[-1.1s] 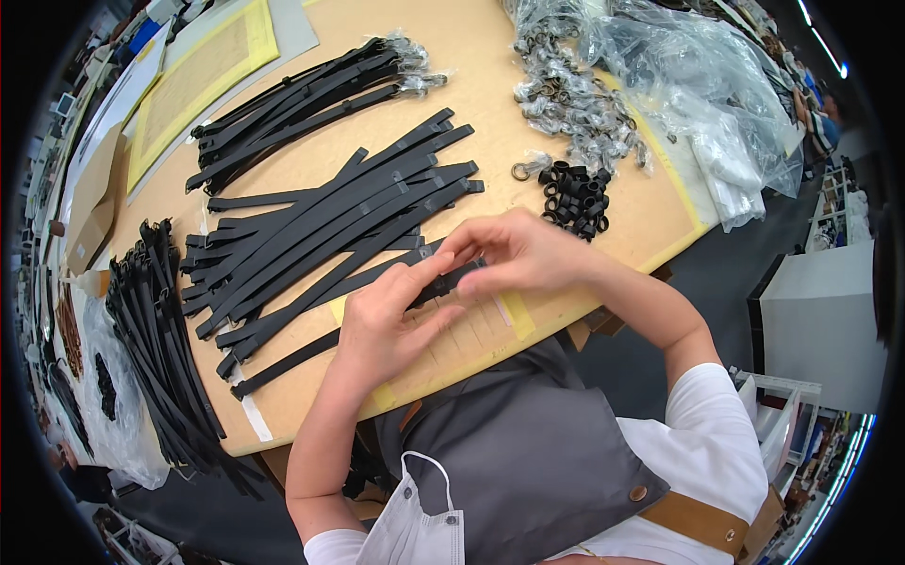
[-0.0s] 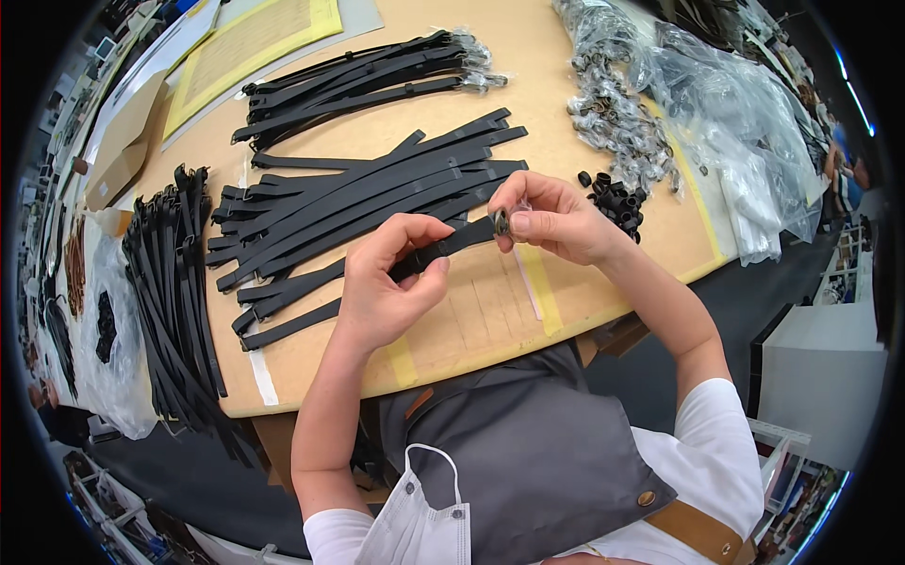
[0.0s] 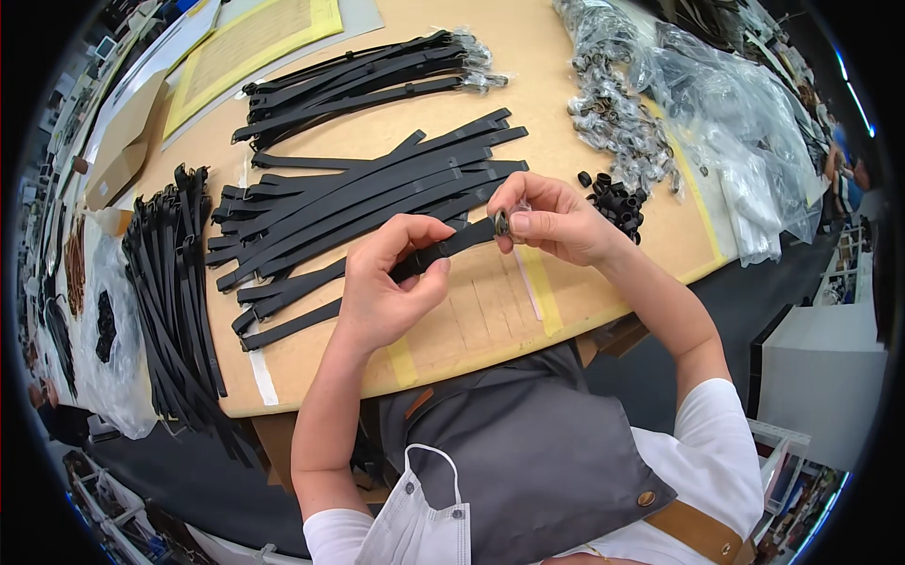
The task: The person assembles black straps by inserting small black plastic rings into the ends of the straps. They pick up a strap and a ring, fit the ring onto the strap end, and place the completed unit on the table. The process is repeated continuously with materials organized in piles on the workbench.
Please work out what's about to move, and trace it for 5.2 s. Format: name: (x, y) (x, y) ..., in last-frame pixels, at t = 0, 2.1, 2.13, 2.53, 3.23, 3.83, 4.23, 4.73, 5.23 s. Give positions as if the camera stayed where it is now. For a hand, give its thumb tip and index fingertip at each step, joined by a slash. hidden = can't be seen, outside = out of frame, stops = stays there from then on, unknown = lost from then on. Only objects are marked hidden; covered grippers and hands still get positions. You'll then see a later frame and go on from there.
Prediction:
black strap: (371, 290) (373, 312) (373, 313) (374, 313) (373, 311) (376, 314) (382, 308) (367, 210) (345, 108)
plastic-wrapped metal clasp: (508, 219) (503, 260) (503, 260) (507, 261) (506, 267) (505, 272) (518, 262) (485, 147) (458, 72)
left hand: (441, 263)/(440, 234) (470, 286)/(462, 269) (470, 286)/(462, 269) (479, 291)/(473, 270) (476, 292)/(475, 272) (470, 307)/(473, 263) (446, 304)/(440, 239) (364, 245)/(353, 194) (264, 138)/(260, 113)
right hand: (516, 222)/(499, 214) (480, 276)/(487, 281) (480, 276)/(487, 281) (486, 282)/(490, 280) (481, 281)/(490, 294) (483, 290)/(490, 299) (495, 279)/(522, 280) (519, 92)/(544, 111) (438, 76)/(444, 61)

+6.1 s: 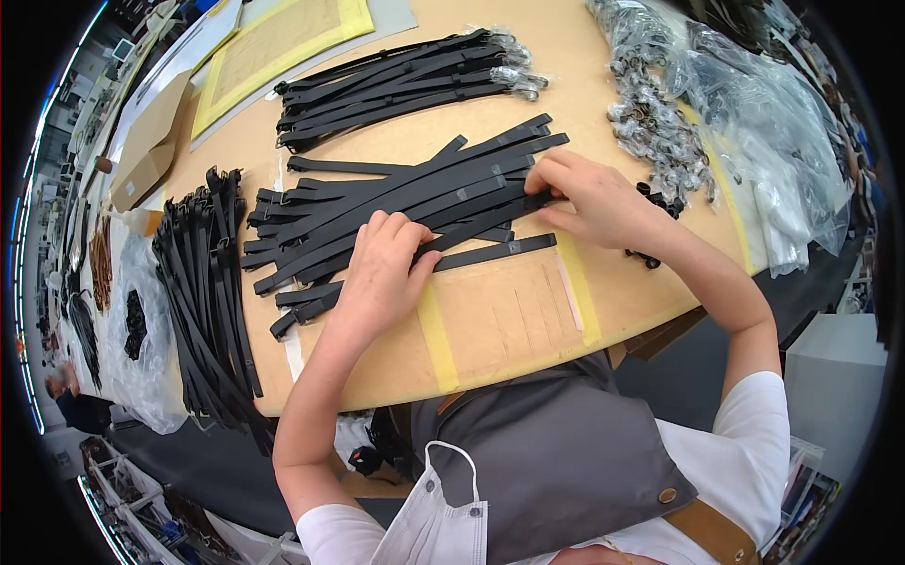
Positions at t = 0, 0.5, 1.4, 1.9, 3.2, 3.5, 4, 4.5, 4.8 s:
black strap: (421, 250) (434, 289) (422, 269) (421, 279) (420, 283) (419, 285) (426, 291) (427, 298) (412, 307)
small black plastic ring: hidden hidden (556, 205) (535, 223) (488, 238) (486, 250) (486, 268) (485, 276) (488, 279)
plastic-wrapped metal clasp: hidden hidden hidden hidden (558, 208) (541, 233) (534, 255) (530, 271) (539, 278)
left hand: (430, 256)/(423, 241) (418, 303)/(415, 285) (501, 249)/(492, 226) (495, 253)/(488, 234) (497, 251)/(487, 224) (495, 258)/(487, 232) (506, 272)/(498, 248) (512, 281)/(505, 260) (518, 291)/(520, 267)
right hand: (549, 217)/(544, 193) (550, 245)/(549, 250) (567, 195)/(550, 192) (548, 215)/(528, 207) (569, 226)/(571, 205) (550, 245)/(549, 224) (541, 256)/(526, 233) (551, 252)/(523, 248) (533, 276)/(523, 274)

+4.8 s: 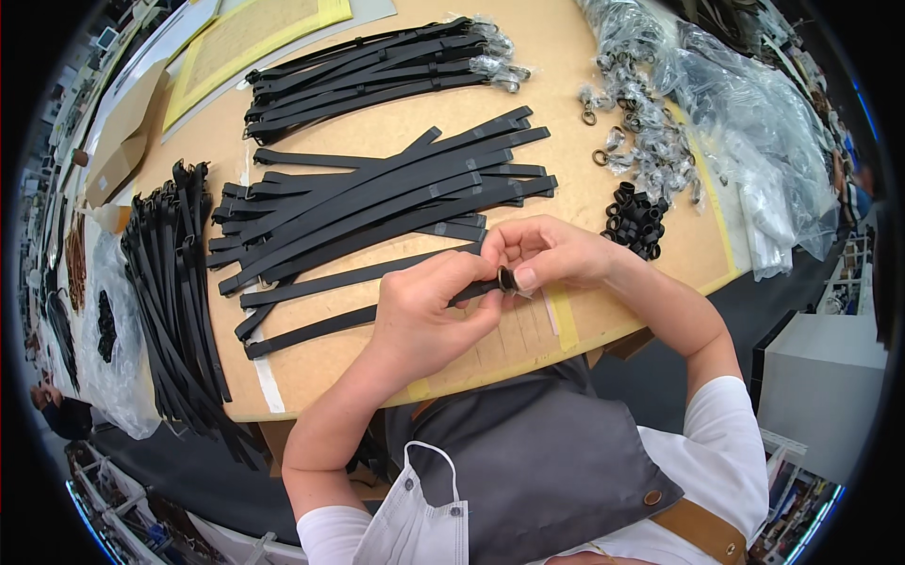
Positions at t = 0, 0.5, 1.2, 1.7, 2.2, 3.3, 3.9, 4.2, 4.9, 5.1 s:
left hand: (492, 294)/(494, 269) (495, 301)/(500, 266) (505, 311)/(508, 269) (502, 303)/(508, 270) (505, 297)/(493, 268) (489, 299)/(485, 276) (487, 306)/(492, 268) (483, 309)/(497, 268) (495, 311)/(482, 307) (503, 311)/(481, 317)
right hand: (508, 279)/(498, 276) (501, 290)/(501, 291) (521, 286)/(510, 294) (512, 299)/(495, 288) (502, 289)/(509, 293) (501, 289)/(512, 295) (502, 294)/(510, 299) (504, 299)/(515, 298) (513, 316)/(513, 305) (509, 315)/(509, 304)

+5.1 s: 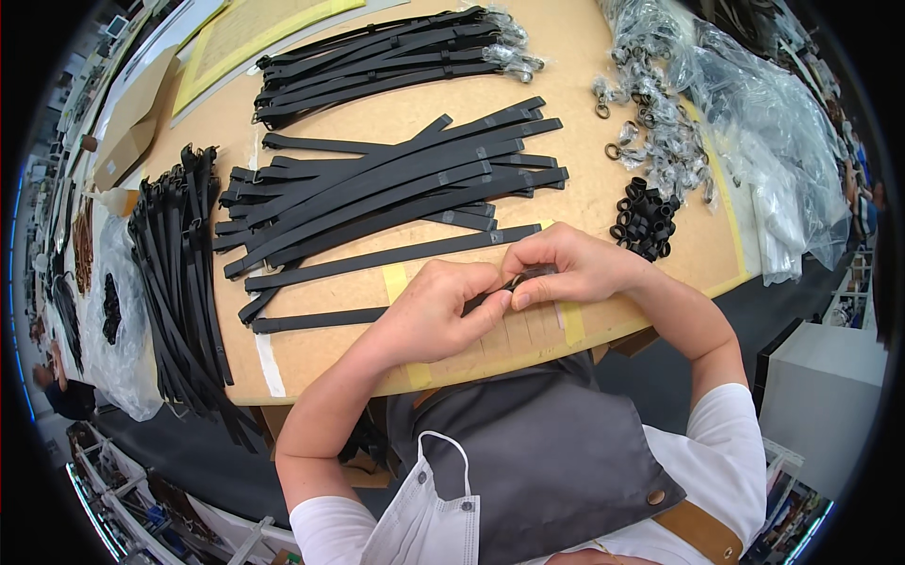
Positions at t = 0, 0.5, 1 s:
black strap: (385, 314) (382, 318) (372, 97)
plastic-wrapped metal clasp: (527, 277) (534, 283) (513, 66)
left hand: (508, 302)/(486, 308) (509, 320)/(490, 312) (288, 149)/(287, 124)
right hand: (514, 307)/(515, 296) (523, 312)/(522, 303) (509, 78)/(507, 81)

